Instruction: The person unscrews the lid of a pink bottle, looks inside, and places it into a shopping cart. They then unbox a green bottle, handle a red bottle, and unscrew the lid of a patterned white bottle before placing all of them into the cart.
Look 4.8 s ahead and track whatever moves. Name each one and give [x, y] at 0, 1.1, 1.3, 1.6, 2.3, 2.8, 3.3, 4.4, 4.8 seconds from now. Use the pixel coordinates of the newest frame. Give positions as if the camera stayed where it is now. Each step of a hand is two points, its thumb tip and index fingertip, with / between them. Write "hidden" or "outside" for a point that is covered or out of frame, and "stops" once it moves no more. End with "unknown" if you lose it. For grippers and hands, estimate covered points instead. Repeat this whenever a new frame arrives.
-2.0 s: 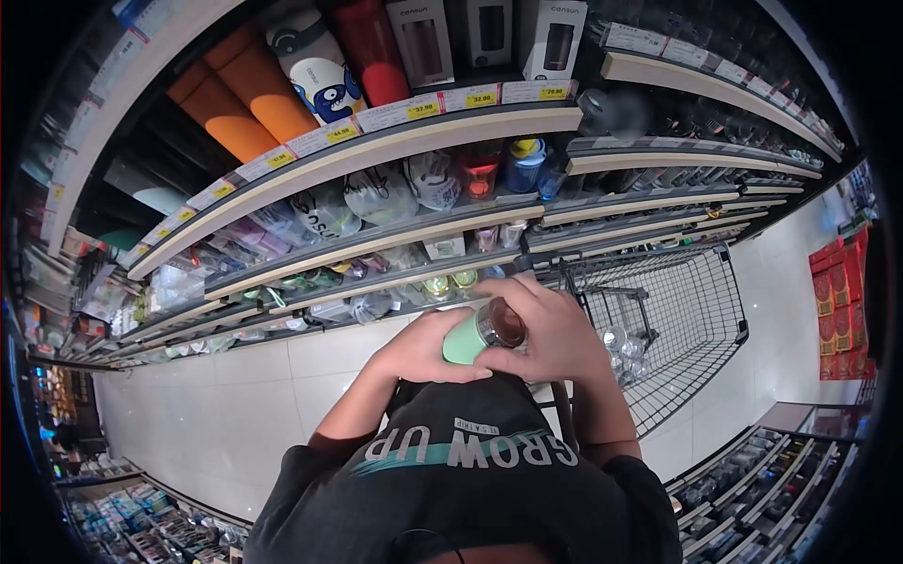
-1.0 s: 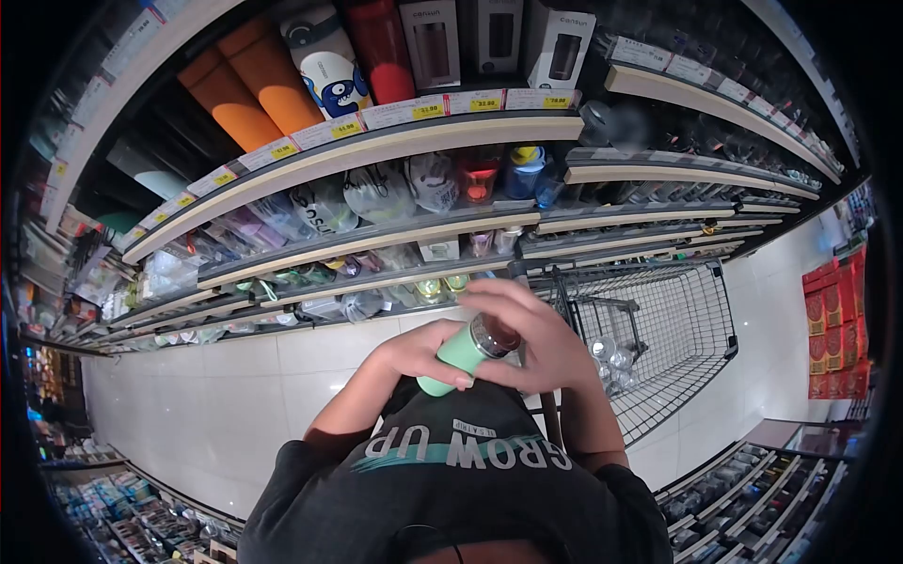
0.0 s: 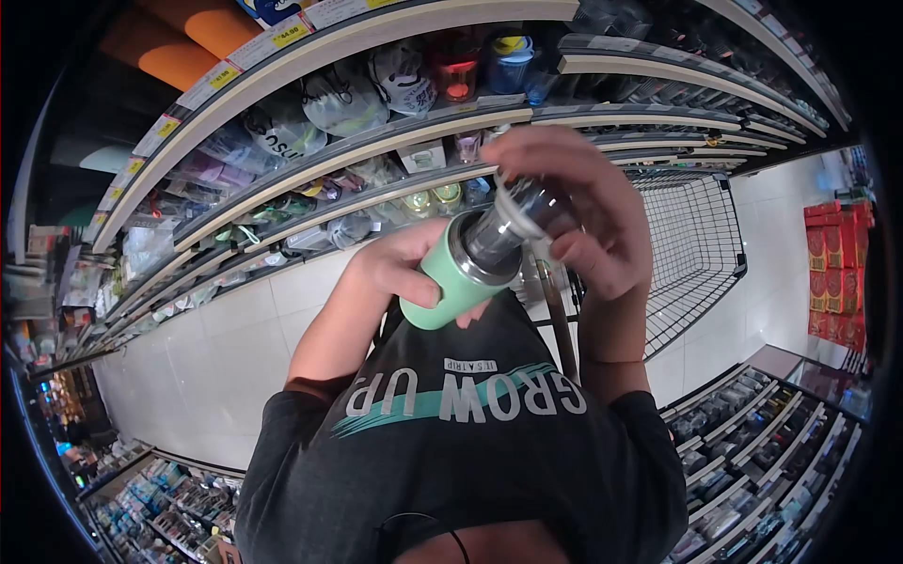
mint green bottle body: [451, 275] [423, 279] [431, 277] [465, 306] [431, 288] [411, 278] [419, 240] [460, 246] [470, 263]
steel lid with tea infuser: [522, 214] [567, 183] [579, 191] [576, 191] [555, 153] [528, 154] [558, 179] [500, 203] [490, 211]
left hand: [419, 301]/[495, 278] [434, 343]/[478, 175] [441, 344]/[485, 172] [482, 356]/[470, 157] [456, 333]/[459, 235] [442, 293]/[427, 221] [438, 271]/[425, 201] [493, 290]/[494, 234] [491, 281]/[497, 236]
right hand: [565, 251]/[507, 152] [609, 237]/[595, 125] [619, 251]/[614, 139] [586, 270]/[619, 169] [629, 167]/[577, 97] [597, 148]/[534, 90] [657, 190]/[608, 89] [473, 239]/[475, 170] [507, 222]/[458, 157]

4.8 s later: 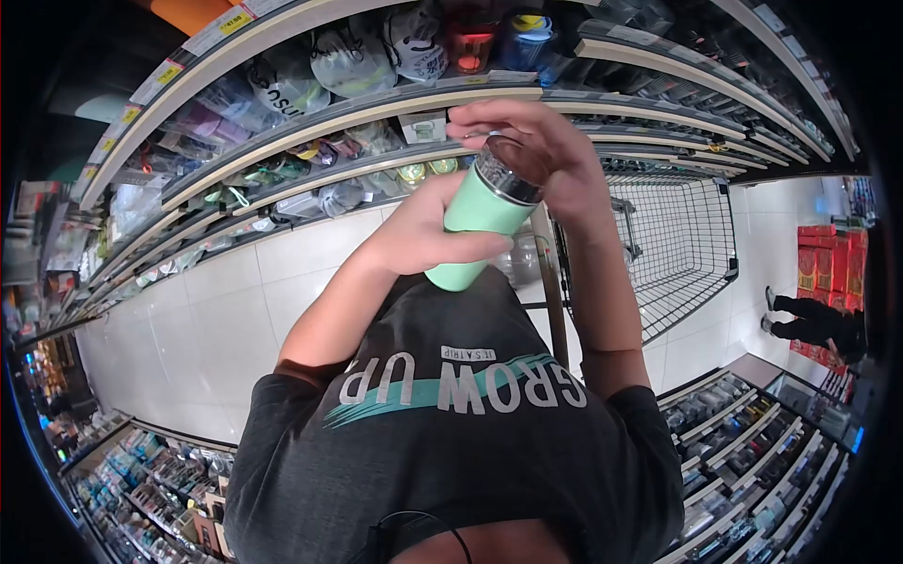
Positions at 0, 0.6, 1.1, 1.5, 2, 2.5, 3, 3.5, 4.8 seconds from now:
mint green bottle body: [477, 226] [467, 195] [430, 202] [415, 147] [387, 153] [386, 110] [325, 147] [343, 109] [394, 103]
steel lid with tea infuser: [512, 165] [483, 118] [467, 112] [433, 81] [385, 71] [398, 52] [329, 50] [340, 52] [400, 2]
left hand: [498, 246]/[506, 201] [492, 197]/[504, 186] [430, 197]/[492, 189] [441, 162]/[438, 109] [400, 168]/[430, 126] [414, 131]/[404, 88] [314, 157]/[378, 132] [365, 133]/[360, 61] [390, 127]/[452, 72]
right hand: [532, 176]/[482, 109] [474, 120]/[441, 95] [454, 115]/[412, 96] [387, 86]/[393, 68] [398, 80]/[360, 49] [364, 60]/[376, 32] [307, 74]/[298, 63] [303, 69]/[317, 40] [404, 63]/[354, 25]

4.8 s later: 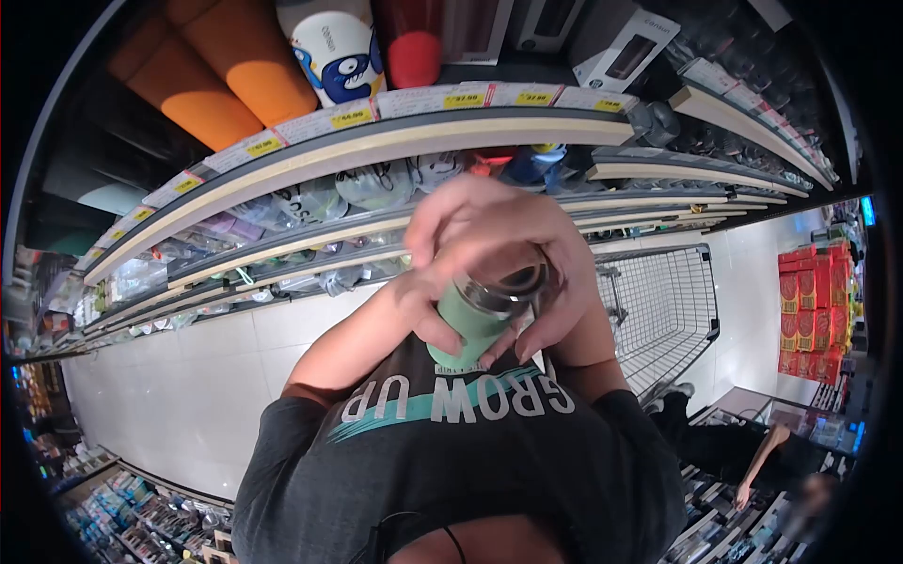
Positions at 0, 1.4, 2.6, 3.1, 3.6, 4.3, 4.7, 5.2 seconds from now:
mint green bottle body: [467, 321] [447, 219] [434, 235] [445, 249] [445, 234] [467, 215] [504, 44] [492, 64]
steel lid with tea infuser: [502, 276] [471, 163] [464, 205] [474, 227] [451, 178] [521, 170] outside [492, 1]
left hand: [464, 344]/[516, 296] [469, 232]/[459, 158] [467, 243]/[447, 169] [475, 265]/[464, 181] [473, 267]/[470, 185] [472, 254]/[456, 164] [467, 245]/[474, 194] [468, 258]/[476, 217]
right hand: [513, 362]/[459, 295] [439, 183]/[451, 130] [421, 220]/[422, 157] [432, 244]/[427, 171] [441, 231]/[450, 155] [491, 234]/[521, 141] [521, 4]/outside [464, 24]/outside

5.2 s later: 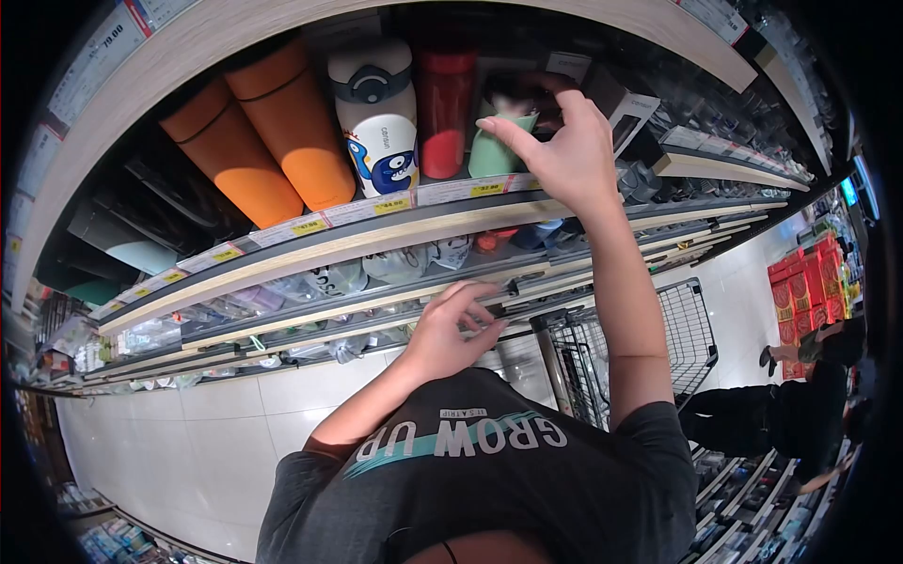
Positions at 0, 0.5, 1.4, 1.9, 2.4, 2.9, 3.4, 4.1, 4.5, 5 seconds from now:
red bottle body: [444, 124] [444, 124] [448, 121] [537, 231] [502, 284] [508, 296] [503, 299] [508, 292] [531, 295] [547, 296]
red bottle lid: [449, 61] [449, 61] [467, 59] [648, 131] [552, 195] [560, 217] [557, 219] [564, 220] [586, 214] [622, 251]
left hand: [495, 325]/[500, 290] [493, 328]/[493, 296] [487, 346]/[491, 314] [466, 340]/[452, 241] [467, 331]/[505, 296] [463, 356]/[490, 278] [465, 362]/[494, 284] [486, 358]/[490, 271] [482, 306]/[538, 300] [527, 342]/[521, 261]
right hand: [491, 125]/[529, 86] [486, 122]/[542, 74] [453, 76]/[491, 19] [640, 160]/[650, 84] [529, 193]/[525, 177] [549, 213]/[548, 197] [545, 218]/[547, 202] [556, 225]/[557, 206] [601, 225]/[569, 210] [628, 246]/[610, 221]

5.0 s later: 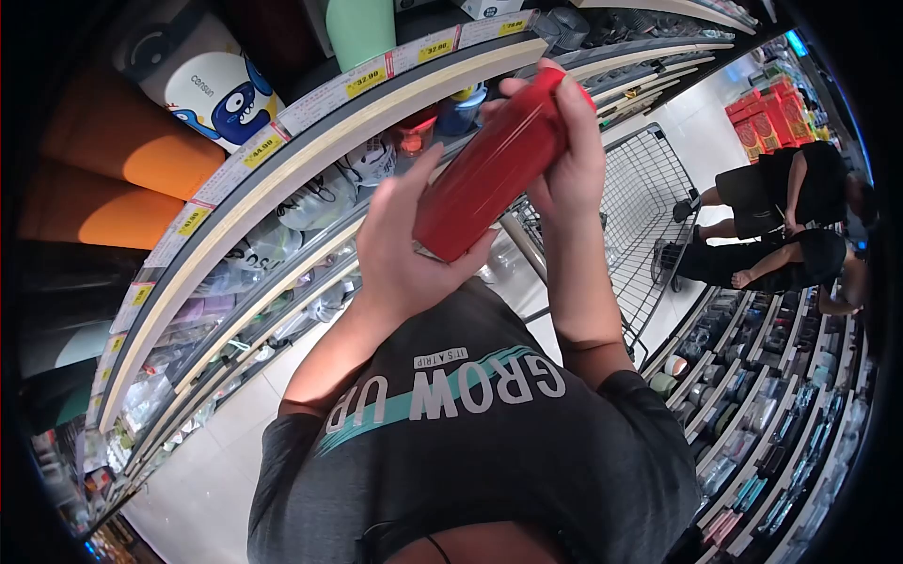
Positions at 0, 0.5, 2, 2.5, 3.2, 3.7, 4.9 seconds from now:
red bottle body: [487, 176] [498, 180] [503, 200] [504, 196] [485, 207] [438, 227] [419, 253]
red bottle lid: [563, 93] [535, 121] hidden hidden [556, 152] [478, 198] [465, 230]
left hand: [481, 239]/[432, 144] [458, 189]/[477, 134] [518, 193]/[519, 169] [492, 164]/[510, 163] [478, 256]/[467, 194] [461, 249]/[445, 191] [441, 297]/[453, 220]
right hand: [569, 84]/[535, 63] [551, 103]/[514, 106] [496, 169]/[451, 179] [491, 169]/[453, 177] [537, 140]/[524, 129] [446, 207]/[470, 162] [463, 275]/[427, 201]

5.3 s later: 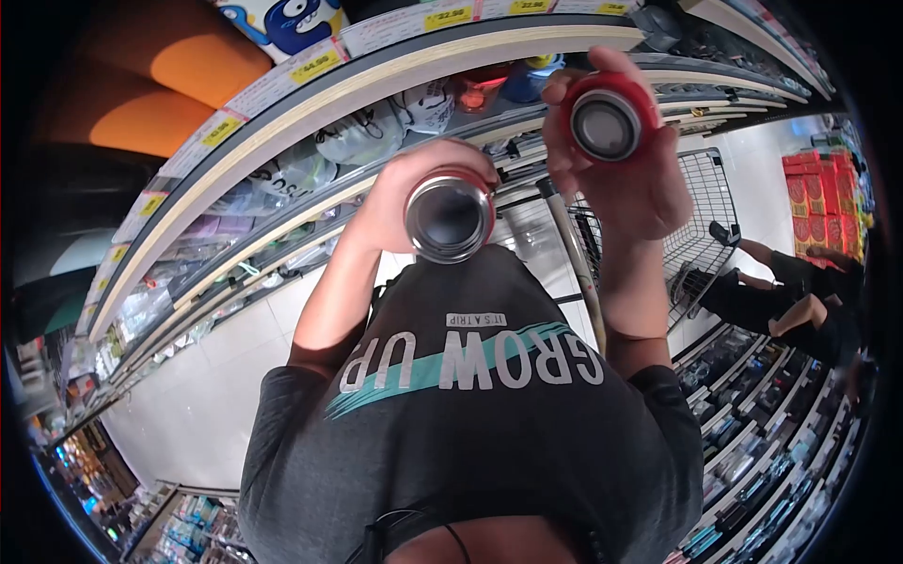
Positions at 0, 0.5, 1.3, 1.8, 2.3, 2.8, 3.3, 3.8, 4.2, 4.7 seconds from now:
red bottle body: [450, 214] [453, 207] [458, 202] [460, 195] [460, 196] [471, 198] [467, 200] [463, 192] [462, 188] [502, 158]
red bottle lid: [610, 120] [539, 141] [543, 138] [530, 183] [515, 173] [524, 170] [515, 168] [511, 152] [511, 145] [543, 68]
left hand: [482, 241]/[485, 178] [487, 220]/[481, 163] [492, 219]/[487, 160] [490, 234]/[500, 159] [482, 236]/[492, 172] [499, 238]/[503, 176] [505, 234]/[502, 167] [498, 227]/[492, 156] [502, 210]/[487, 142] [506, 249]/[508, 158]
right hand: [691, 143]/[581, 47] [604, 132]/[516, 78] [613, 130]/[520, 75] [528, 239]/[498, 144] [496, 227]/[489, 133] [509, 206]/[515, 130] [506, 197]/[495, 118] [485, 179]/[508, 108] [479, 190]/[491, 110] [526, 39]/[514, 76]

